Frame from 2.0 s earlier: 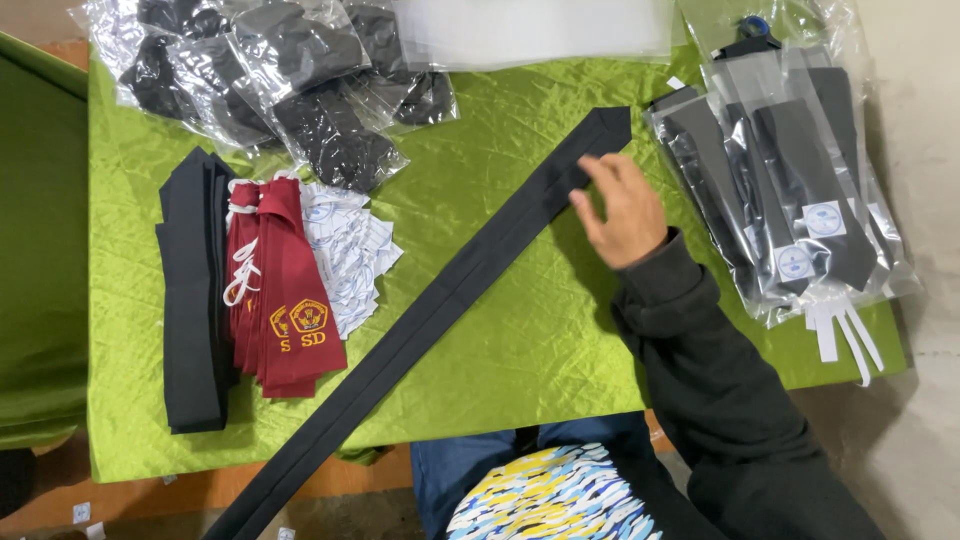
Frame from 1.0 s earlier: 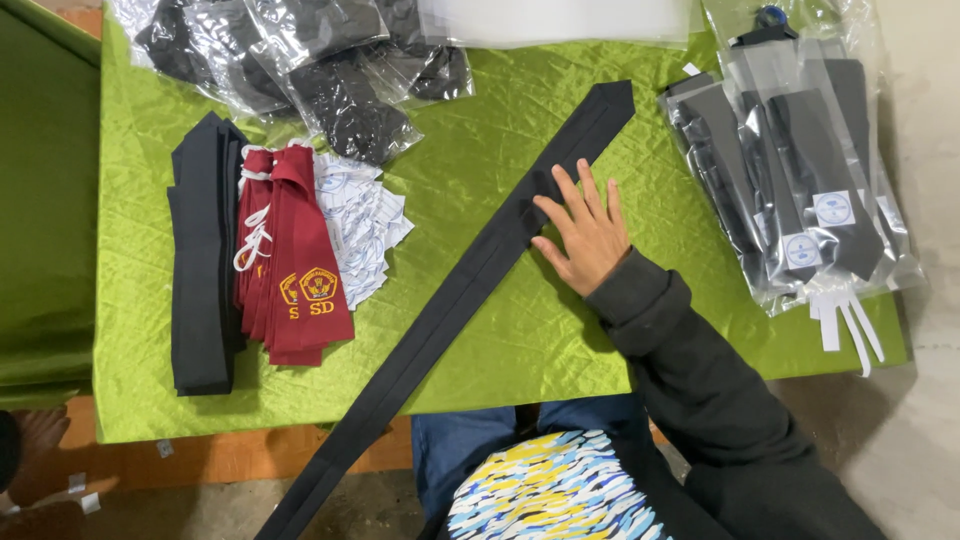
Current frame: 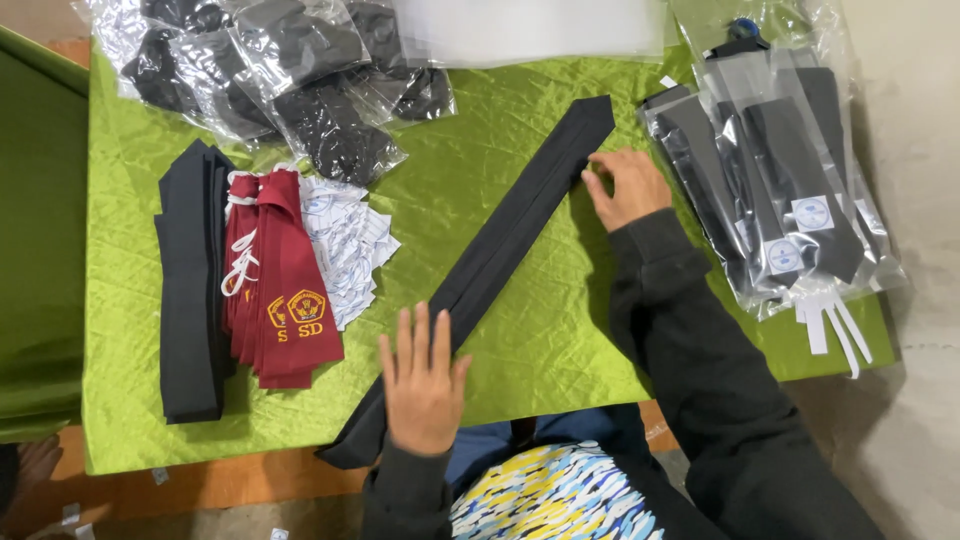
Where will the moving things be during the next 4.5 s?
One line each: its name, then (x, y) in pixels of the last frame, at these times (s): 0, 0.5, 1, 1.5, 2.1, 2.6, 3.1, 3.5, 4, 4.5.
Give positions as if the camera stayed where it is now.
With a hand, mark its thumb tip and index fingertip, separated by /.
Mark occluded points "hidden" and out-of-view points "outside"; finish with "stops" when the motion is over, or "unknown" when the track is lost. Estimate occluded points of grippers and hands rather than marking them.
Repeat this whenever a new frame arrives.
black necktie: (474, 279) (474, 279) (466, 294) (465, 295) (457, 316) (462, 305) (453, 296) (447, 299) (445, 301) (433, 304)
left hand: (463, 356)/(440, 317) (380, 444)/(333, 424) (283, 491)/(325, 454) (297, 468)/(328, 438) (302, 481)/(326, 452) (310, 487)/(301, 468) (280, 489)/(308, 483) (279, 482)/(297, 485) (260, 490)/(297, 484) (273, 481)/(288, 482)
right hand: (587, 179)/(591, 166) (562, 176)/(578, 167) (544, 208)/(569, 196) (544, 206)/(575, 186) (539, 219)/(564, 212) (576, 131)/(592, 148) (574, 133)/(588, 148) (573, 133)/(588, 147) (578, 130)/(593, 142) (471, 338)/(453, 298)

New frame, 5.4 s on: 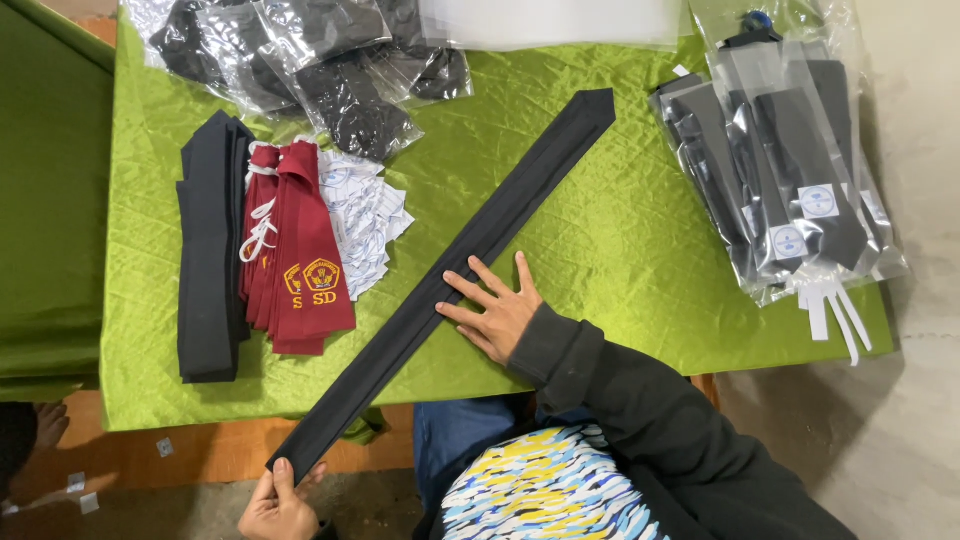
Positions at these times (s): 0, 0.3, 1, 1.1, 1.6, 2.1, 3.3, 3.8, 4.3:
black necktie: (444, 285) (441, 286) (436, 292) (435, 290) (475, 249) (499, 220) stops
left hand: (279, 454)/(307, 482) (278, 457)/(302, 464) (260, 469)/(274, 470) (253, 463)/(261, 462) (336, 378)/(338, 332) (418, 337)/(411, 307) (432, 340)/(427, 323) (424, 338)/(425, 329) (429, 346)/(421, 325)
right hand: (456, 331)/(435, 303) (450, 334)/(432, 305) (385, 426)/(367, 372) (376, 428)/(361, 365) (397, 356)/(398, 344) (470, 272)/(495, 298) (477, 290)/(472, 246) (479, 286)/(472, 249) (473, 349)/(465, 259)

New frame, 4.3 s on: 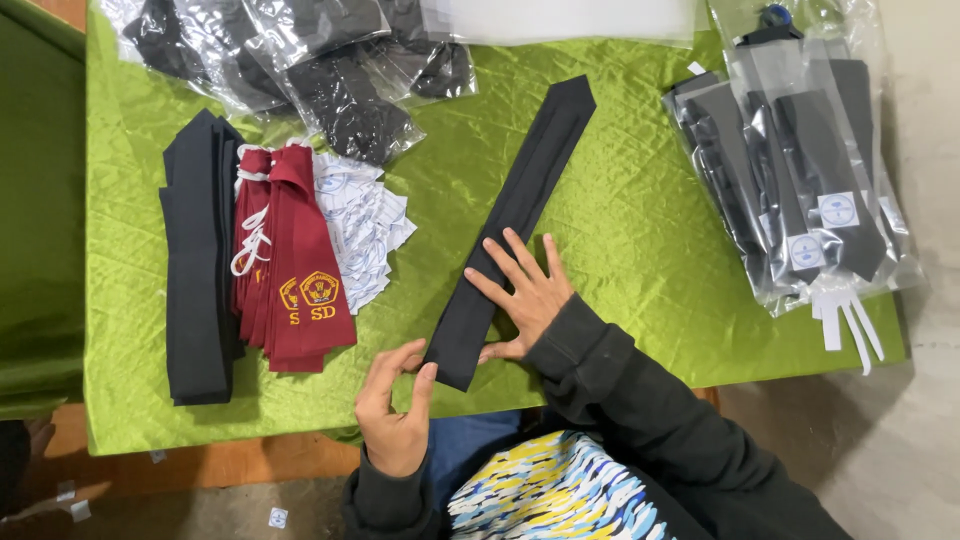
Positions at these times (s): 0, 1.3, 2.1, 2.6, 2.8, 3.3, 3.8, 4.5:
black necktie: (507, 233) (530, 159) (530, 166) (529, 165) (526, 163) (530, 169) (531, 170) (559, 248)
left hand: (431, 366)/(422, 343) (524, 253)/(522, 227) (512, 172)/(497, 139) (521, 198)/(523, 158) (531, 209)/(526, 167) (542, 241)/(532, 208) (539, 269)/(544, 240) (543, 313)/(517, 263)
right hand: (475, 362)/(466, 269) (531, 180)/(553, 136) (540, 176)/(543, 133) (535, 179)/(536, 134) (534, 179)/(549, 126) (530, 181)/(541, 127) (528, 126)/(538, 77) (611, 359)/(598, 345)

